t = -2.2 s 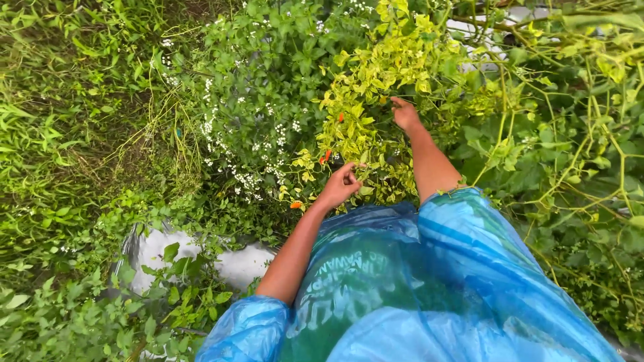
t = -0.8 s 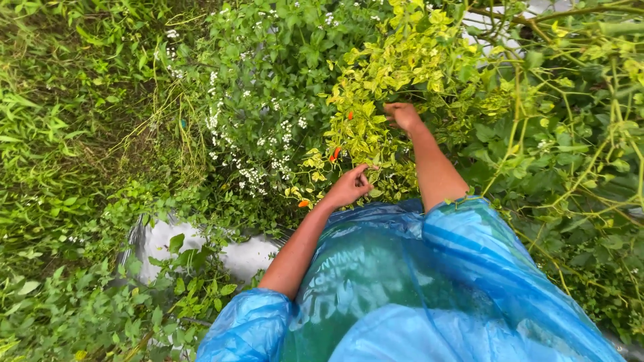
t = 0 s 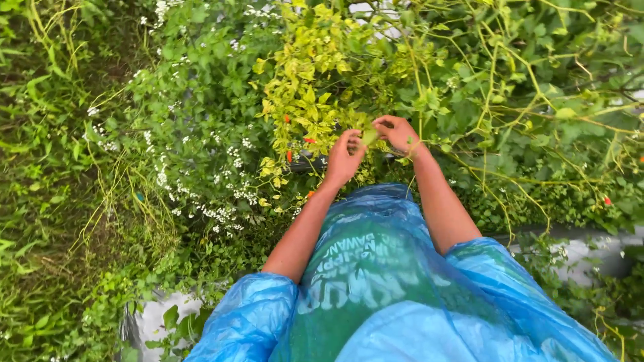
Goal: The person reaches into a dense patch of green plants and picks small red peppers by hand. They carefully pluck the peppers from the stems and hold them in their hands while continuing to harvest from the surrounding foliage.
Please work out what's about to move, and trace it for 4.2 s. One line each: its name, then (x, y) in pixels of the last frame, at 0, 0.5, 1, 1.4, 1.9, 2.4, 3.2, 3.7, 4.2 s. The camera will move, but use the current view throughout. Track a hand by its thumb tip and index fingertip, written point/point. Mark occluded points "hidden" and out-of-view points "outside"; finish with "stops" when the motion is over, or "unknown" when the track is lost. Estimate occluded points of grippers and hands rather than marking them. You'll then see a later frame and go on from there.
thin green pepper plant branch: (421, 106) (421, 106) (421, 106) (421, 106) (421, 106) (421, 106) (416, 85) (413, 80) (415, 97)
left hand: (363, 149)/(359, 134) (374, 73)/(377, 67) (377, 38)/(364, 27) (382, 42)/(377, 34) (375, 48)/(370, 39) (370, 71)/(360, 49) (402, 70)/(407, 70) (398, 86)/(398, 80) (423, 117)/(424, 113)
right hand: (376, 126)/(373, 125) (404, 136)/(399, 135) (428, 136)/(419, 134) (440, 138)/(427, 131) (453, 129)/(441, 125) (452, 125)/(438, 119) (459, 132)/(444, 123) (484, 111)/(473, 105) (536, 87)/(540, 78)

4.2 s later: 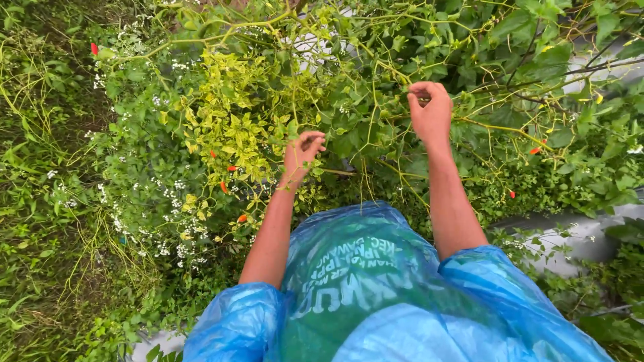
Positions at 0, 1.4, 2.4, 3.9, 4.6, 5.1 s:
thin green pepper plant branch: (296, 123) (367, 107) (339, 128) (315, 132) stops
left hand: (320, 137)/(323, 133) (370, 118)/(371, 112) (344, 152)/(347, 142) (318, 148)/(325, 143) stops
right hand: (411, 97)/(410, 89) (409, 186)/(396, 177) (393, 120)/(382, 113) (350, 129)/(347, 109) (354, 121)/(357, 105) (374, 121)/(378, 113)

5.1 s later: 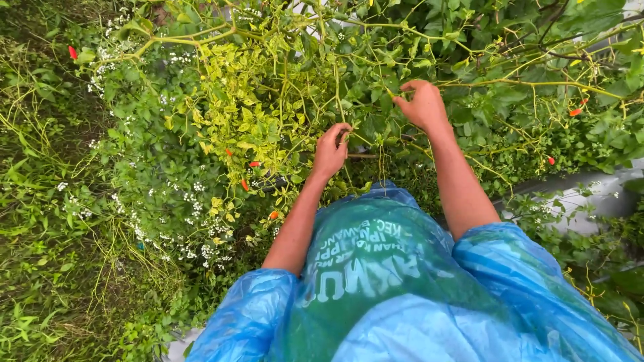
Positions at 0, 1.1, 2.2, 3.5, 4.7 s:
thin green pepper plant branch: (342, 117) (341, 119) (338, 121) (345, 122) (369, 113)
left hand: (344, 134)/(351, 129) (342, 136)/(348, 131) (340, 140)/(346, 134) (348, 141)/(354, 135) (377, 137)/(379, 120)
right hand: (399, 100)/(403, 92) (384, 86)/(390, 76) (364, 99)/(364, 98) (361, 105)/(359, 105) (480, 70)/(486, 39)

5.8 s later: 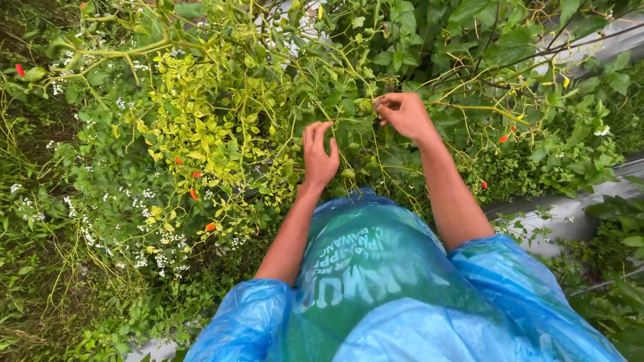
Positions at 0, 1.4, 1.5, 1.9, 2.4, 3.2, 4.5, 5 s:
thin green pepper plant branch: (330, 119) (372, 99) (371, 100) (367, 103) (362, 108) stops
left hand: (332, 138)/(334, 121) (349, 121)/(367, 100) (349, 122)/(367, 101) (350, 123)/(367, 104) (356, 117)/(362, 112) (360, 122)/(359, 117) (356, 124)/(356, 119) (356, 125)/(358, 115)
right hand: (379, 111)/(375, 105) (379, 106)/(378, 99) (377, 107)/(377, 100) (373, 111)/(371, 105) (370, 121)/(364, 112) stops

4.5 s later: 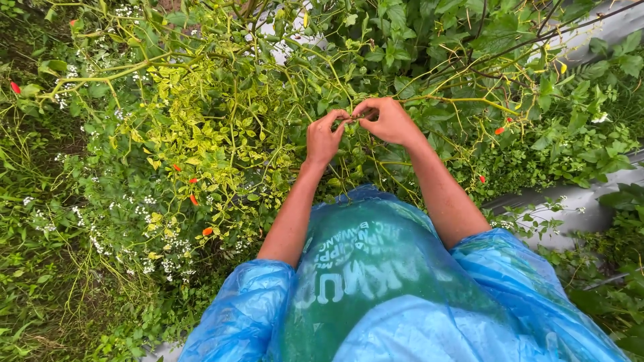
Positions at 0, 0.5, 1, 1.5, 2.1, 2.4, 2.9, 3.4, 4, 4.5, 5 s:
thin green pepper plant branch: (352, 115) (352, 111) (354, 108) (355, 108) (363, 117) (366, 116) (366, 116) (370, 116) stops
left hand: (348, 123)/(348, 118) (349, 125)/(349, 114) (349, 118)/(352, 114) (351, 112)/(353, 109) (359, 127)/(362, 125) (366, 120)/(362, 120) (366, 118)/(363, 119) (371, 120)/(366, 118) (372, 123)/(367, 118) (365, 131)/(371, 129) (370, 122)/(372, 120)
right hand: (360, 123)/(353, 116) (360, 123)/(355, 115) (374, 135)/(373, 132) (371, 132)/(367, 129) (369, 130)/(367, 127) (371, 127)/(369, 126) (369, 126)/(370, 123) (383, 127)/(385, 120) (379, 133)/(376, 126) (379, 125)/(381, 122) (373, 125)/(373, 124)

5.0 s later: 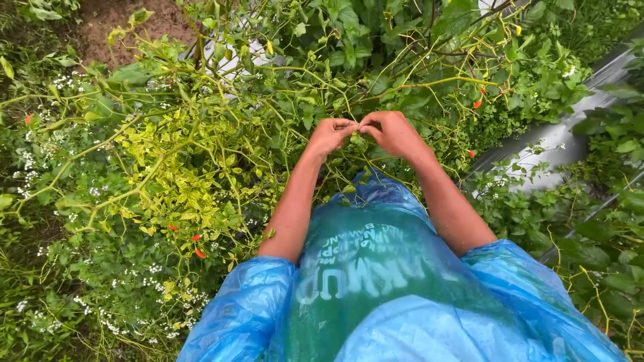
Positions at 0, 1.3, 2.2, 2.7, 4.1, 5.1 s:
thin green pepper plant branch: (357, 124) (359, 124) (358, 130) (352, 133) (331, 157) (324, 163)
left hand: (355, 130)/(356, 126) (361, 126)/(357, 122) (355, 131)/(353, 129) (352, 136)/(348, 135) (338, 174)/(333, 170) (334, 187)/(333, 179)
right hand: (361, 134)/(361, 133) (362, 142)/(363, 138) (365, 132)/(368, 130) (376, 135)/(377, 131) (348, 132)/(346, 132) (335, 159)/(331, 161)

